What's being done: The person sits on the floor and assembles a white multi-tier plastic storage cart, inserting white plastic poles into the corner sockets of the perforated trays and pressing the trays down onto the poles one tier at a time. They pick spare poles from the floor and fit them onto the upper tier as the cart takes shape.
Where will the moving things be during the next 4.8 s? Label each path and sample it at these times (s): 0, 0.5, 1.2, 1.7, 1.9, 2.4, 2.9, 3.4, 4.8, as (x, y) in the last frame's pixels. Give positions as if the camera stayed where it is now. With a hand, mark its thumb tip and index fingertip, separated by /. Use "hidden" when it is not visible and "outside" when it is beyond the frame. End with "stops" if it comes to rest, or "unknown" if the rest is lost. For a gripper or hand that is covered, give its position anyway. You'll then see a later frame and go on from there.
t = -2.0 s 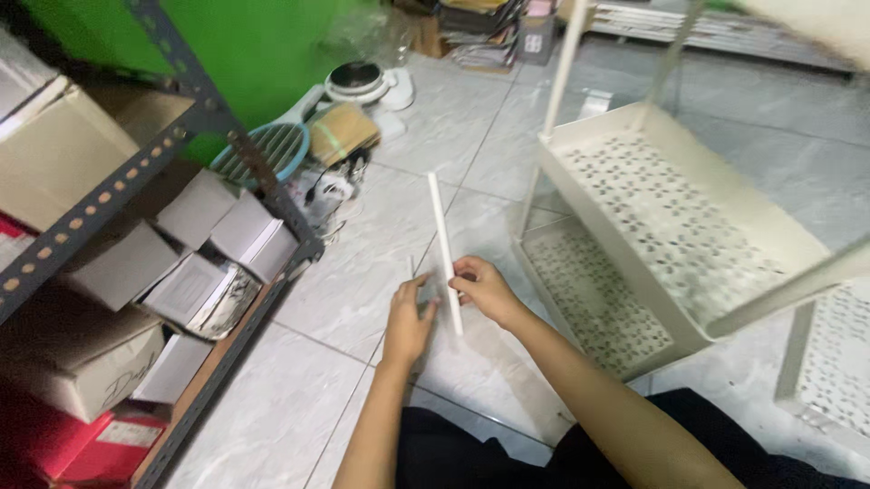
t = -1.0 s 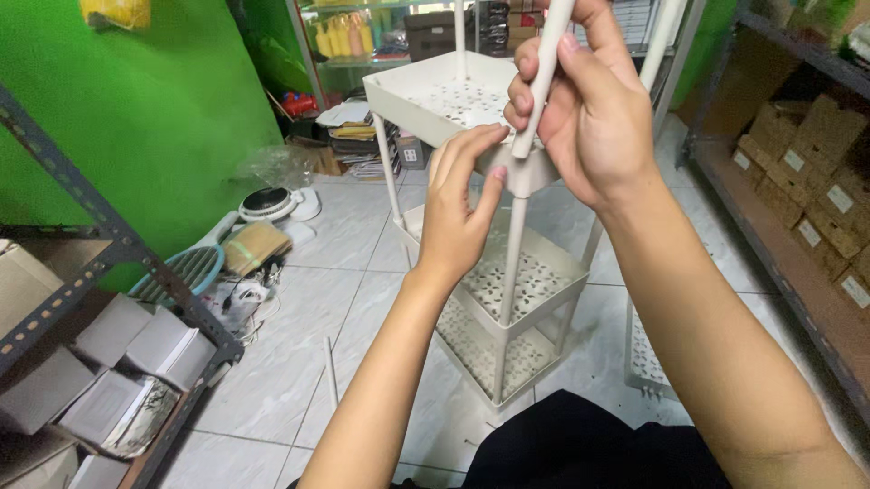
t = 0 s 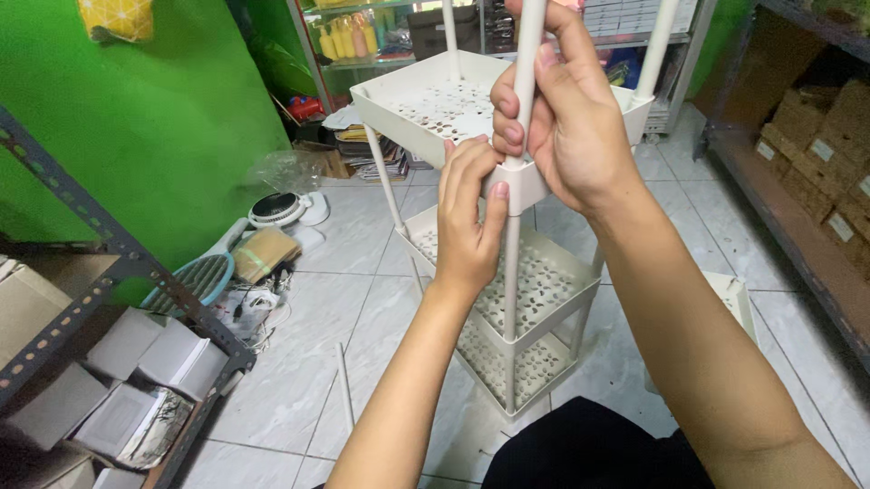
white plastic pole: (527, 61) (540, 61) (532, 53) (536, 59) (535, 58) (543, 55) (535, 46) (539, 47) (530, 43)
left hand: (503, 185)/(500, 153) (519, 179)/(512, 146) (516, 180)/(510, 147) (538, 183)/(514, 152) (537, 178)/(515, 150) (540, 179)/(521, 158) (535, 169)/(509, 159) (541, 171)/(512, 157) (536, 170)/(509, 152)
right hand: (550, 43)/(518, 7) (559, 56)/(525, 47) (560, 8)/(526, 48) outside/(538, 14) outside/(537, 19) outside/(559, 21) outside/(507, 15) outside/(549, 35) outside/(518, 32)

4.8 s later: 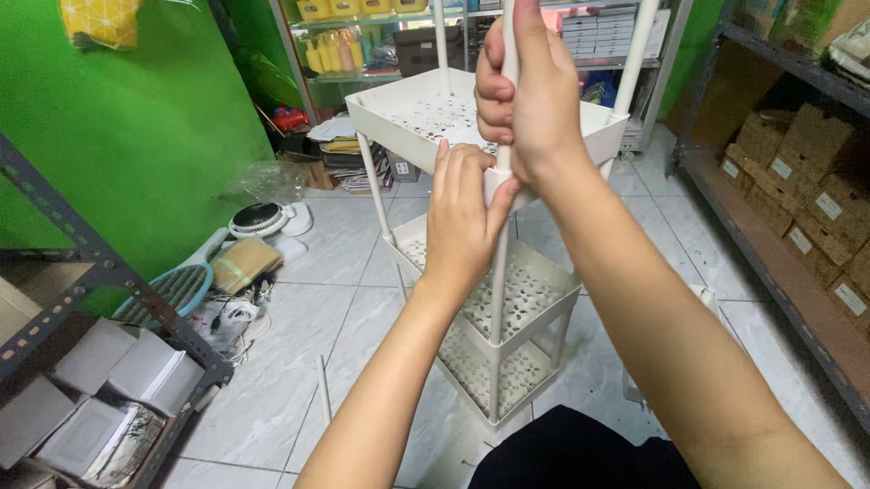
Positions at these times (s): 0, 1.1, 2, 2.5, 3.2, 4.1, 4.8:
white plastic pole: (510, 65) (515, 65) (527, 41) (512, 42) (628, 43) (677, 41) (673, 29)
left hand: (517, 182)/(491, 165) (522, 190)/(496, 165) (520, 190)/(502, 160) (475, 182)/(460, 155) (492, 171)/(492, 142) (439, 175)/(446, 141) (415, 178)/(416, 147)
right hand: outside/(498, 55) outside/(505, 45) outside/(525, 54) (484, 184)/(525, 120) (573, 163)/(622, 104) (530, 181)/(541, 147) (468, 175)/(476, 148)

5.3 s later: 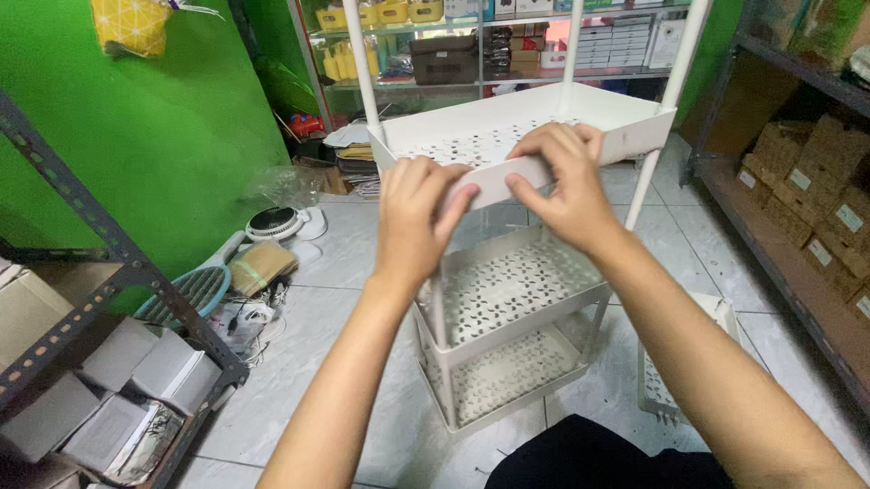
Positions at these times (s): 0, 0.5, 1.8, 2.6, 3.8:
white plastic pole: (691, 34) (668, 38) hidden hidden hidden
white multi-tier storage cart: (510, 281) (507, 281) (532, 271) stops
white plastic pole: (345, 413) (345, 413) (345, 413) (345, 413) (316, 297)
left hand: (476, 191)/(464, 173) (485, 221)/(475, 183) (350, 295)/(305, 244) (346, 404)/(315, 380) (329, 336)/(296, 307)
right hand: (508, 180)/(519, 161) (515, 190)/(528, 173) (391, 238)/(392, 227) (348, 395)/(355, 364) (324, 332)/(319, 321)

